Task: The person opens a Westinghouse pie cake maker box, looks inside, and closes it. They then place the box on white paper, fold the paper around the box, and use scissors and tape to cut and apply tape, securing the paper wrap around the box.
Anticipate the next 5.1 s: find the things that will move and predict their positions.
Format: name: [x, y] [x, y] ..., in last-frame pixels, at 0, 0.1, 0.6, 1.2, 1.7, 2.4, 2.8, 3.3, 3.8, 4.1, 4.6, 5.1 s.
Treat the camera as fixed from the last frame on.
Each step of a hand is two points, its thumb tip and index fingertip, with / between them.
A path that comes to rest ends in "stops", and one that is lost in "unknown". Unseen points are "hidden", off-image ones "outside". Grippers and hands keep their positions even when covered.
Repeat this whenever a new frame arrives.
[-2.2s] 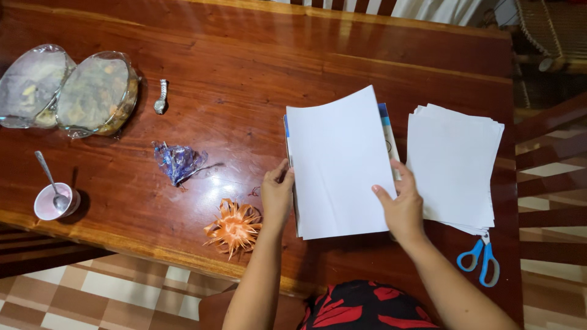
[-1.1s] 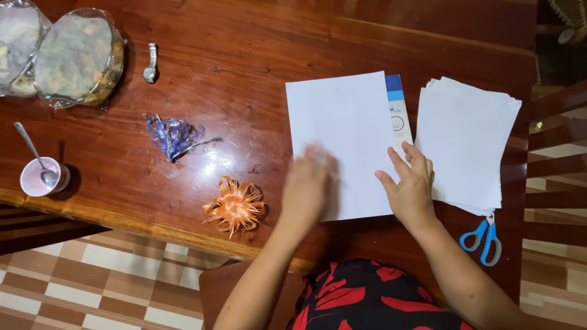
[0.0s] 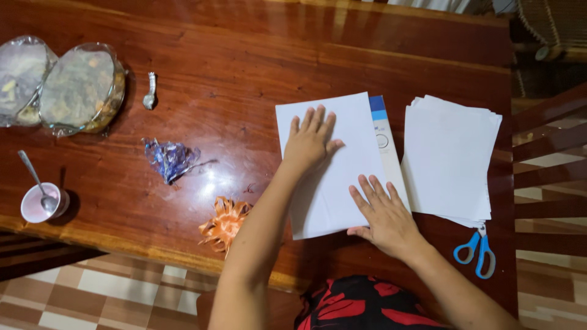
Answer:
white paper sheet: [331, 165] [330, 165] [327, 169] [331, 167] [336, 166] [337, 160] stops
left hand: [344, 141]/[333, 110] [343, 131]/[332, 100] [342, 128]/[332, 99] [321, 137]/[294, 113] [327, 137]/[296, 117] [340, 225]/[336, 186] [332, 230]/[316, 194] [336, 231]/[318, 193] [331, 230]/[311, 195] [329, 229]/[308, 194] [304, 210]/[300, 191] [313, 215]/[307, 197]
right hand: [349, 234]/[352, 187] [347, 234]/[351, 187] [336, 237]/[335, 197] [339, 234]/[336, 196] [341, 236]/[339, 194] [345, 233]/[340, 192] [347, 235]/[347, 190] [353, 227]/[359, 185] [348, 230]/[351, 187] stops

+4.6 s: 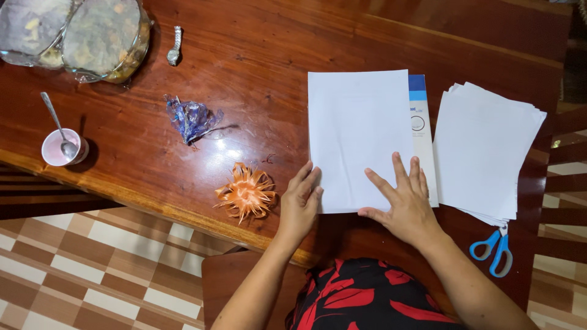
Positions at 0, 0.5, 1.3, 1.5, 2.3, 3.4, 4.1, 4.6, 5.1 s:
left hand: [320, 187]/[318, 169] [327, 194]/[324, 175] [340, 211]/[344, 196] [329, 212]/[338, 198] [317, 218]/[312, 209] [344, 211]/[349, 191] [320, 209]/[328, 196] [317, 211]/[326, 199] [315, 209]/[315, 183]
right hand: [359, 214]/[367, 171] [363, 214]/[370, 172] [348, 213]/[351, 180] [359, 214]/[358, 185] [387, 214]/[384, 187] [386, 211]/[385, 186] [335, 212]/[334, 191] [411, 207]/[400, 195] [405, 216]/[413, 208]

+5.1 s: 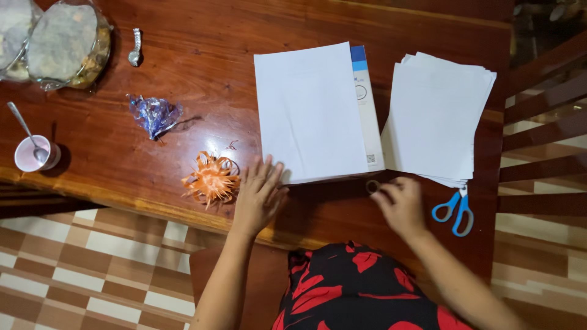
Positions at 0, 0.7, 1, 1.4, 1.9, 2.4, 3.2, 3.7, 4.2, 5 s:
small roll of clear tape: [372, 186] [390, 218] [403, 218] [400, 214] [389, 205] [383, 219] [386, 225] [379, 217] [369, 218] [367, 222]
blue-handled scissors: [460, 201] [460, 201] [460, 201] [460, 201] [460, 201] [460, 201] [457, 197] [456, 223] [436, 236] [425, 231]
left hand: [286, 191]/[282, 165] [375, 232]/[366, 196] [397, 230]/[392, 202] [390, 224]/[394, 208] [383, 210]/[379, 204] [369, 203]/[365, 201] [380, 219]/[376, 204] [372, 215]/[371, 197] [367, 218]/[374, 200] [366, 221]/[371, 204]
right hand: [374, 189]/[382, 181] [389, 226]/[391, 217] [400, 228]/[402, 220] [396, 225]/[397, 219] [386, 213]/[390, 206] [372, 211]/[383, 215] [428, 202]/[449, 194] [444, 236]/[451, 216] [443, 261]/[428, 228] [433, 251]/[419, 223]

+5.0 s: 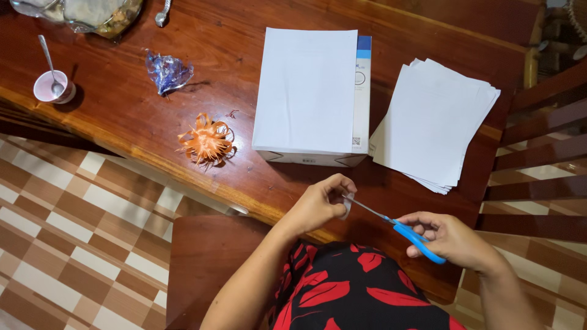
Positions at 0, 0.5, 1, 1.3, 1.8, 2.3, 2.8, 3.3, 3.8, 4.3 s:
small roll of clear tape: [344, 208] [344, 218] [342, 219] [340, 210] [410, 182] [422, 191] [415, 193] [416, 202] [404, 202] [389, 193]
blue-handled scissors: [396, 225] [409, 224] [427, 225] [418, 219] [395, 201] [414, 212] [414, 212] [414, 212] [414, 212] [393, 202]
left hand: [344, 209]/[352, 194] [343, 206]/[348, 195] [345, 199]/[348, 184] [344, 191]/[350, 177] [396, 170]/[400, 148] [405, 172]/[425, 163] [411, 181]/[423, 168] [410, 182]/[415, 167] [406, 177]/[407, 165] [395, 174]/[385, 120]
right hand: [405, 252]/[398, 226] [426, 256]/[411, 229] [451, 262]/[427, 225] [426, 249]/[411, 215] [394, 214]/[396, 186] [445, 187]/[423, 176] [426, 200]/[435, 191] [415, 220]/[441, 205] [414, 208]/[427, 194] [390, 212]/[391, 201]

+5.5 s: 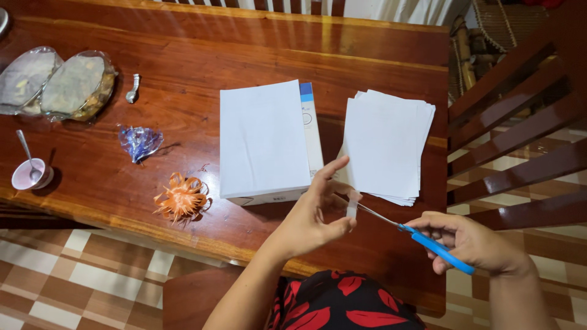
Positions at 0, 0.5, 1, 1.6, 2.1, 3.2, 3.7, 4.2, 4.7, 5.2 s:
white paper sheet: [263, 138] [263, 138] [263, 138] [263, 138] [263, 138] [268, 136] [270, 136] [269, 134] [272, 134] [275, 134]
small roll of clear tape: [351, 213] [352, 226] [351, 227] hidden hidden hidden [317, 238] stops
blue-handled scissors: [408, 230] [404, 231] [401, 229] [375, 228] stops
small strip of clear tape: hidden hidden [360, 193] [346, 213] [339, 224] [294, 201] [288, 199] [284, 201] [286, 196] [288, 196]
left hand: [351, 226]/[346, 157] [356, 238]/[363, 168] [356, 238]/[361, 164] [324, 237]/[345, 211] [323, 240]/[317, 191] [278, 193]/[284, 180] [276, 196]/[288, 180] stops
right hand: [433, 270]/[405, 227] [423, 268]/[398, 228] [417, 262]/[403, 229] [390, 250]/[386, 220] [353, 225]/[347, 223] [293, 197]/[293, 194] [284, 192]/[286, 192] [282, 198]/[284, 196] [283, 194]/[286, 193] [284, 191]/[288, 191]

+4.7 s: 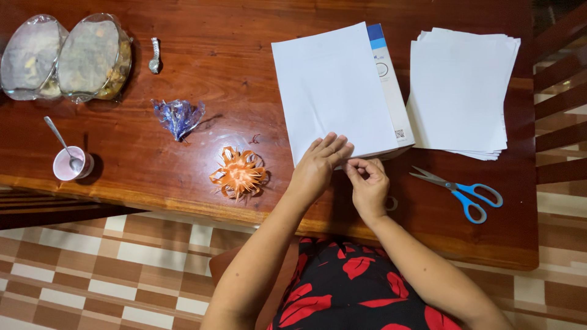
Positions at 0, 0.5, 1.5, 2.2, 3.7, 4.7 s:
white paper sheet: [333, 94] [334, 93] [332, 96] [336, 101] [324, 120] [328, 125]
white and blue pie maker box: [341, 96] [341, 96] [341, 96] [341, 96] [330, 117] [330, 120]
left hand: [336, 160]/[349, 143] [335, 162]/[349, 145] [338, 161]/[346, 145] [295, 118]/[278, 103] [290, 131]/[282, 113] [290, 142]/[277, 115]
right hand: [344, 160]/[348, 158] [345, 157]/[350, 156] [357, 150]/[382, 153] [428, 119]/[442, 119] [370, 112]/[368, 103] [371, 127]/[374, 106]

